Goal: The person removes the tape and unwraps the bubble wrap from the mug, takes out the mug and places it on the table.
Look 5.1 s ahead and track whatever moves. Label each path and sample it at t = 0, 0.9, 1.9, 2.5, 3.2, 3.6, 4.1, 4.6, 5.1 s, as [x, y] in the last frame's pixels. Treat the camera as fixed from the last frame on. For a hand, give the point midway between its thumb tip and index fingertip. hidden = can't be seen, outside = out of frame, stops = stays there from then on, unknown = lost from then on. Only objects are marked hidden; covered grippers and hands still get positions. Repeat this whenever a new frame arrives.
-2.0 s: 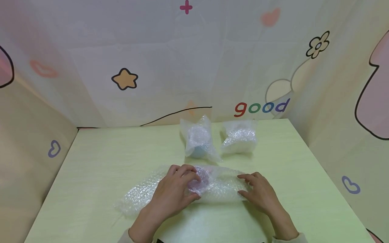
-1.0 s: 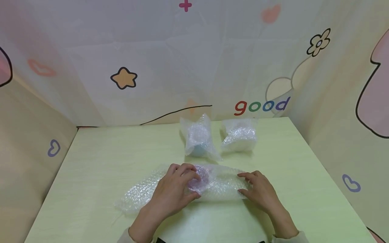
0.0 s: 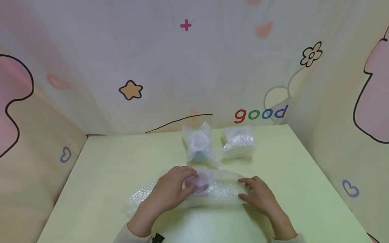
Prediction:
left hand: [199, 177] [193, 160] [198, 158] [199, 160] [198, 162] [199, 164] [200, 169] [196, 185] [195, 206]

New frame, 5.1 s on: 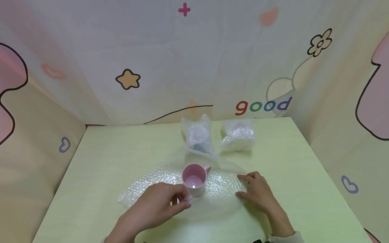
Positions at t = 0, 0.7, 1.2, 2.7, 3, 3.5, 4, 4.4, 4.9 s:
clear bubble wrap sheet: [190, 188] [190, 190] [190, 193] [190, 195] stops
left hand: [191, 200] [194, 221] [194, 229] outside outside [195, 242] [192, 237] [184, 229] [167, 211]
right hand: [236, 181] [236, 181] [236, 181] [236, 181] [236, 181] [236, 181] [237, 178] [236, 176] [218, 177]

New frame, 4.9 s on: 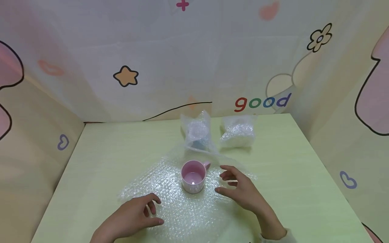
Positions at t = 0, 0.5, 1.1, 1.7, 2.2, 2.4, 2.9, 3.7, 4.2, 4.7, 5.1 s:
pink mug: [193, 176] [193, 176] [194, 176] [191, 176] [179, 177] [173, 177] [162, 173] [140, 163] [129, 158] [120, 154] [116, 152]
clear bubble wrap sheet: [188, 193] [188, 193] [188, 194] [187, 191] [176, 190] [171, 189] [160, 185] [138, 172] [129, 167] [123, 162] [119, 160]
left hand: [167, 208] [141, 209] [137, 201] [131, 191] [124, 181] [122, 177] [115, 169] [104, 150] [96, 142] [88, 135] [86, 130]
right hand: [218, 174] [203, 176] [195, 176] [192, 175] [181, 176] [176, 175] [165, 172] [148, 165] [140, 159] [132, 154] [129, 154]

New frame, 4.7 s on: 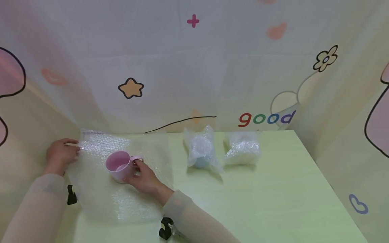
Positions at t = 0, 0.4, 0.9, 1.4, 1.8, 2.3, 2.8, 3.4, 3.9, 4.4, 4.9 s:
pink mug: [120, 166] [116, 164] [117, 164] [117, 164] [117, 164] [117, 164] [118, 164] [119, 164] [134, 156] [143, 153] [151, 153]
clear bubble wrap sheet: [122, 174] [119, 172] [117, 173] [117, 173] [117, 173] [117, 173] [116, 173] [116, 172] [97, 174] [102, 174] [120, 175]
left hand: [88, 144] [85, 139] [85, 149] [86, 163] [76, 170] [75, 172] [80, 170] [74, 167] [53, 161] [74, 159] [121, 175]
right hand: [133, 167] [130, 166] [133, 166] [135, 167] [141, 163] [141, 152] [140, 158] [142, 158] [156, 153] [163, 151] [170, 152]

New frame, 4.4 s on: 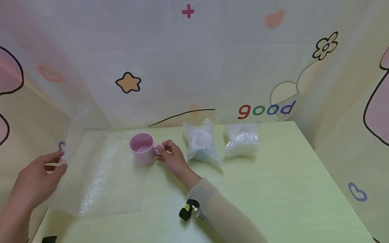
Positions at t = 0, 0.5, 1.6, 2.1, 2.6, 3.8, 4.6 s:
pink mug: [143, 148] [150, 147] [151, 151] [139, 155] [132, 150] [132, 148] [136, 150]
clear bubble wrap sheet: [102, 169] [120, 169] [112, 167] [98, 166] stops
left hand: [75, 155] [122, 169] [137, 188] [120, 187] [121, 183] [118, 182] [120, 185]
right hand: [163, 146] [169, 146] [170, 151] [159, 153] [151, 148] [152, 146] [155, 146]

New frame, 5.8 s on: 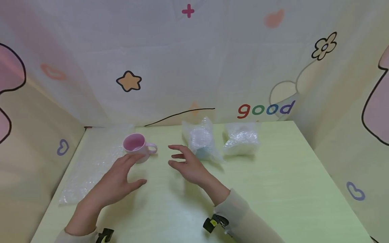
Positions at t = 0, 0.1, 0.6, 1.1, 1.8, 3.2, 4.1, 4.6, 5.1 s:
bubble-wrapped blue mug: [200, 140] [200, 140] [200, 140] [200, 140] [199, 138] [200, 160] [199, 156] stops
left hand: [151, 164] [159, 163] [185, 152] [195, 141] [197, 136] [197, 157] [196, 154] [195, 152] [201, 154]
right hand: [172, 151] [178, 151] [206, 141] [209, 138] [206, 136] [207, 157] [205, 154] stops

